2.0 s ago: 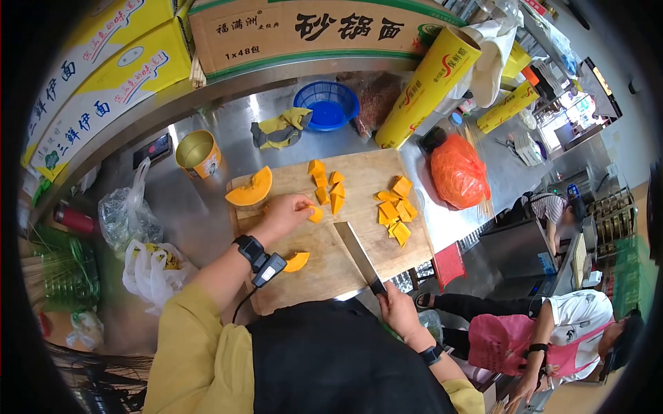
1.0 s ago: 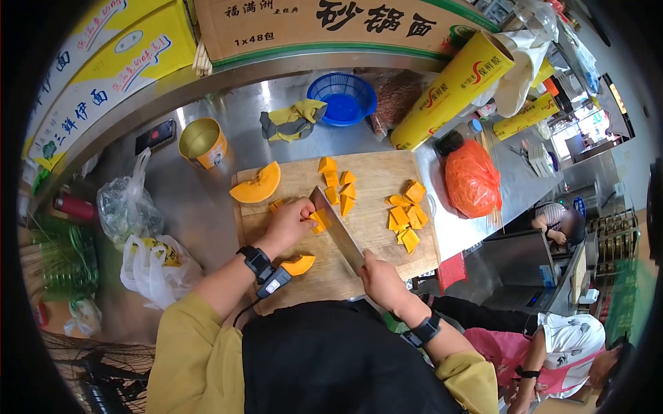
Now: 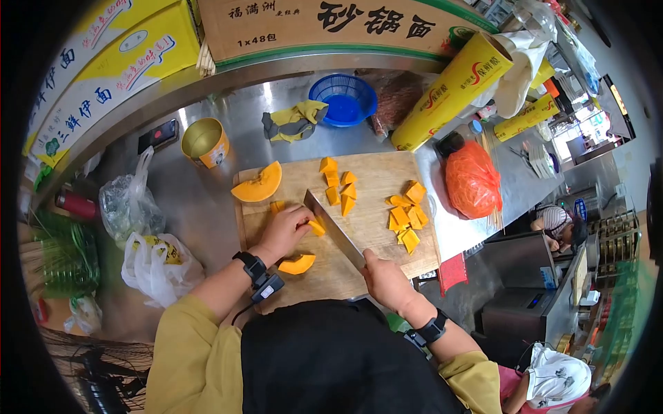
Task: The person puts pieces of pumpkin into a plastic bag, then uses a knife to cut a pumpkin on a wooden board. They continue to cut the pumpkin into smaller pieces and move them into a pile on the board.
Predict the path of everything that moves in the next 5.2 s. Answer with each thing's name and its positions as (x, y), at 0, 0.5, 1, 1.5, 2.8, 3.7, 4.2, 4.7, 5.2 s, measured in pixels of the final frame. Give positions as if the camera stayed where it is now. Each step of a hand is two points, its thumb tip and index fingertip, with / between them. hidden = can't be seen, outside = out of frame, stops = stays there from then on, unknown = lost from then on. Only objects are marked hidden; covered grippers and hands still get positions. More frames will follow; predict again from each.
steel cleaver: (337, 234) (334, 219) (306, 234) (371, 234) (369, 255) (374, 256) (367, 254) (359, 269) (361, 268)
small pumpkin chunk: (316, 227) (315, 229) (315, 229) (314, 229) (316, 231) (321, 193) stops
short pumpkin wedge: (297, 265) (297, 265) (297, 265) (297, 265) (297, 265) (297, 265) (311, 258) (318, 275) (317, 269)
left hand: (310, 228)/(309, 220) (307, 229)/(305, 221) (268, 206)/(291, 201) (272, 221)/(271, 207) (306, 243)/(310, 230) (301, 250)/(300, 231) (306, 271)/(305, 256) (305, 287)/(308, 274) (309, 275)/(308, 259)
right hand: (363, 272)/(368, 263) (360, 259)/(364, 246) (336, 277)/(329, 257) (381, 280)/(383, 266) (393, 292)/(397, 281) (390, 295)/(398, 289) (388, 293)/(394, 285) (385, 304)/(390, 297) (385, 307)/(391, 299)

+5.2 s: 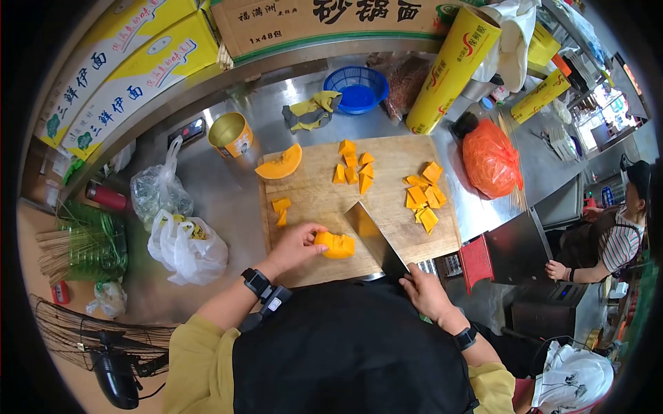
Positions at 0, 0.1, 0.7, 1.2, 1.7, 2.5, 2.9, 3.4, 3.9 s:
steel cleaver: (377, 241) (376, 239) (372, 232) (363, 231) (357, 239) (350, 228) (360, 252) (372, 242) (401, 221)
short pumpkin wedge: (335, 244) (334, 240) (328, 231) (331, 233) (330, 236) (332, 236) (339, 231) stops
small pumpkin chunk: hidden hidden hidden hidden hidden hidden (333, 229) (350, 209) hidden
left hand: (326, 248)/(326, 234) (323, 236)/(322, 227) (323, 238)/(318, 224) (332, 249)/(323, 233) (328, 250)/(322, 235) (329, 248)/(322, 235) (317, 221)/(331, 207) (347, 207)/(355, 203) (327, 234)/(332, 216)
right hand: (402, 281)/(408, 273) (402, 280)/(408, 272) (399, 268)/(406, 260) (395, 270)/(402, 263) (393, 275)/(396, 267) (389, 264)/(385, 254) (418, 260)/(407, 247) (432, 251)/(424, 242) (425, 262)/(429, 256)

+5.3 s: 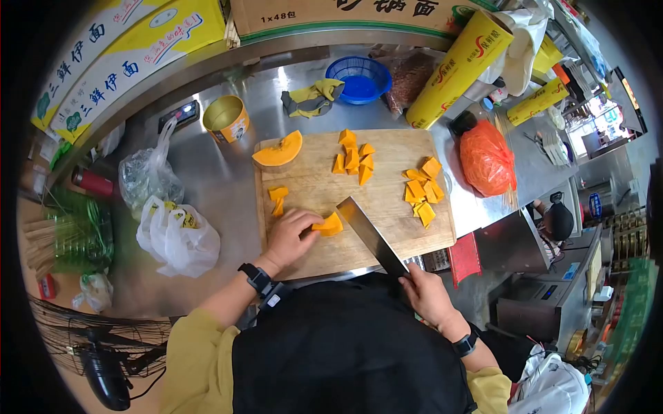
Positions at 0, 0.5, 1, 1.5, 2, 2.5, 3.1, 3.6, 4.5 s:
steel cleaver: (373, 238) (371, 240) (372, 237) (389, 239) (375, 236) (365, 243) (359, 243) (373, 230) (410, 193)
short pumpkin wedge: (328, 225) (330, 225) (331, 225) (343, 241) (340, 234) (336, 233) stops
small pumpkin chunk: hidden hidden hidden hidden hidden hidden (354, 220) (354, 220) (335, 143)
left hand: (316, 231)/(319, 221) (319, 229)/(322, 218) (323, 233)/(320, 222) (333, 239)/(351, 233) (334, 248)/(331, 226) (333, 244)/(331, 229) (334, 244)/(327, 235) (302, 199)/(320, 198) (341, 147)/(341, 140)
right hand: (402, 281)/(403, 268) (403, 280)/(405, 268) (404, 278)/(408, 269) (411, 283)/(415, 275) (403, 279)/(405, 269) (398, 283)/(399, 273) (401, 281)/(396, 269) (415, 265)/(415, 259) (421, 231)/(417, 221)

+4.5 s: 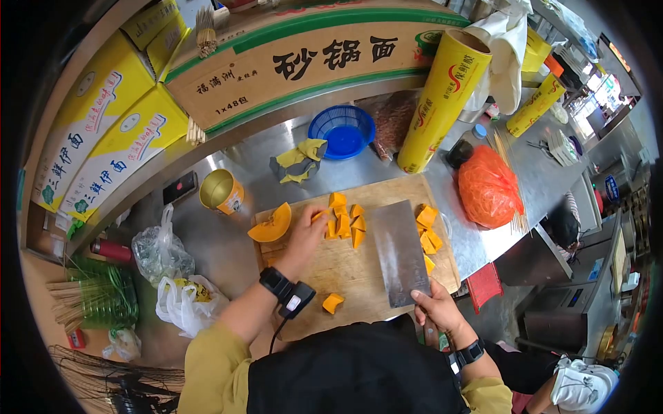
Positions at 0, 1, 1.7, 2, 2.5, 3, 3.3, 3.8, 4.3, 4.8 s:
steel cleaver: (400, 255) (408, 289) (368, 295) (368, 301) (370, 299) (353, 300) (354, 301) (357, 301) (366, 298) (367, 302)
short pumpkin wedge: (333, 303) (333, 303) (331, 299) (325, 291) (327, 285) (327, 288) (327, 289) (329, 288) (331, 295) (339, 295)
small pumpkin chunk: (319, 215) (333, 226) (327, 221) stops
left hand: (326, 218)/(327, 209) (328, 205)/(339, 188) (329, 311)/(320, 297) (321, 299)/(319, 282) (321, 290)/(318, 279) (325, 295)/(317, 284) (325, 296)/(319, 284) (327, 297)/(320, 287) (319, 296)/(317, 289) (337, 305)/(333, 291)
right hand: (412, 292)/(409, 280) (416, 328)/(418, 316) (393, 334)/(395, 324) (393, 336)/(399, 329) (394, 337)/(399, 329) (384, 337)/(389, 330) (382, 338)/(388, 331) (384, 337)/(391, 332) (391, 338)/(397, 332) (391, 342)/(397, 336)

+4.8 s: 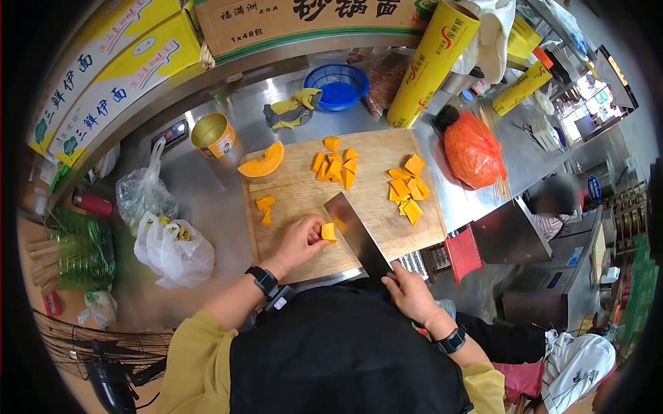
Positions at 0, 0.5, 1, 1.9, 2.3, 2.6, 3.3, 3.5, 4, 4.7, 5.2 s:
steel cleaver: (358, 236) (351, 242) (350, 243) (349, 242) (347, 243) (346, 243) (340, 229) (348, 223) (348, 249) (382, 234) (354, 218)
short pumpkin wedge: (328, 232) (327, 233) (326, 233) (324, 231) (323, 231) (321, 230) (318, 230) (312, 236) (312, 230) stops
flat pumpkin piece: hidden hidden hidden hidden hidden hidden hidden hidden (318, 230) (313, 212) (313, 212)
left hand: (326, 243)/(322, 227) (327, 243)/(318, 228) (323, 243)/(318, 230) (321, 242)/(321, 232) (322, 242)/(322, 234) (321, 243)/(323, 234) (321, 242)/(320, 232) (314, 246)/(312, 233) (305, 221)/(314, 205) (311, 215)/(313, 207) (308, 214)/(308, 207)
right hand: (384, 280)/(389, 274) (382, 281)/(387, 275) (384, 281)/(386, 271) (386, 274)/(388, 267) (388, 273)/(388, 266) (390, 273)/(387, 266) (374, 258)/(376, 250) (378, 257)/(382, 251) (403, 261)/(394, 247) (412, 266)/(412, 258) (386, 248)/(389, 244)

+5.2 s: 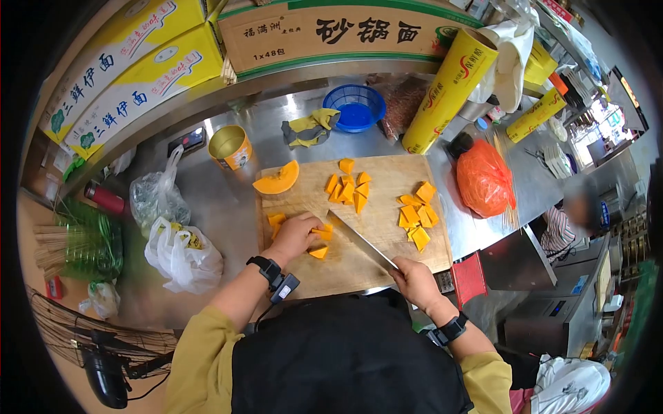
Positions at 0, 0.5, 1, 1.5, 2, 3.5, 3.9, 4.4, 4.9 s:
steel cleaver: (363, 242) (356, 239) (364, 255) (362, 264) (371, 273) (382, 267) (378, 264) (378, 262) (382, 275)
short pumpkin wedge: (319, 253) (319, 253) (326, 257) (341, 266) (348, 280) (361, 267) (354, 263) (371, 269) (380, 264)
flat pumpkin piece: (323, 233) (318, 226) (305, 229) stops
left hand: (319, 235)/(319, 228) (314, 234)/(311, 226) (325, 265)/(320, 255) (331, 268)/(328, 257) (324, 285)/(326, 273) (332, 270)/(339, 261) (332, 261)/(331, 255) (348, 271)/(347, 262) (350, 271)/(349, 264)
right hand: (392, 274)/(395, 270) (386, 268)/(389, 264) (392, 287)/(397, 284) (387, 300)/(392, 297) (395, 307)/(399, 304) (402, 303)/(407, 300) (402, 300)/(403, 295) (403, 298)/(405, 294) (412, 308)/(414, 303)

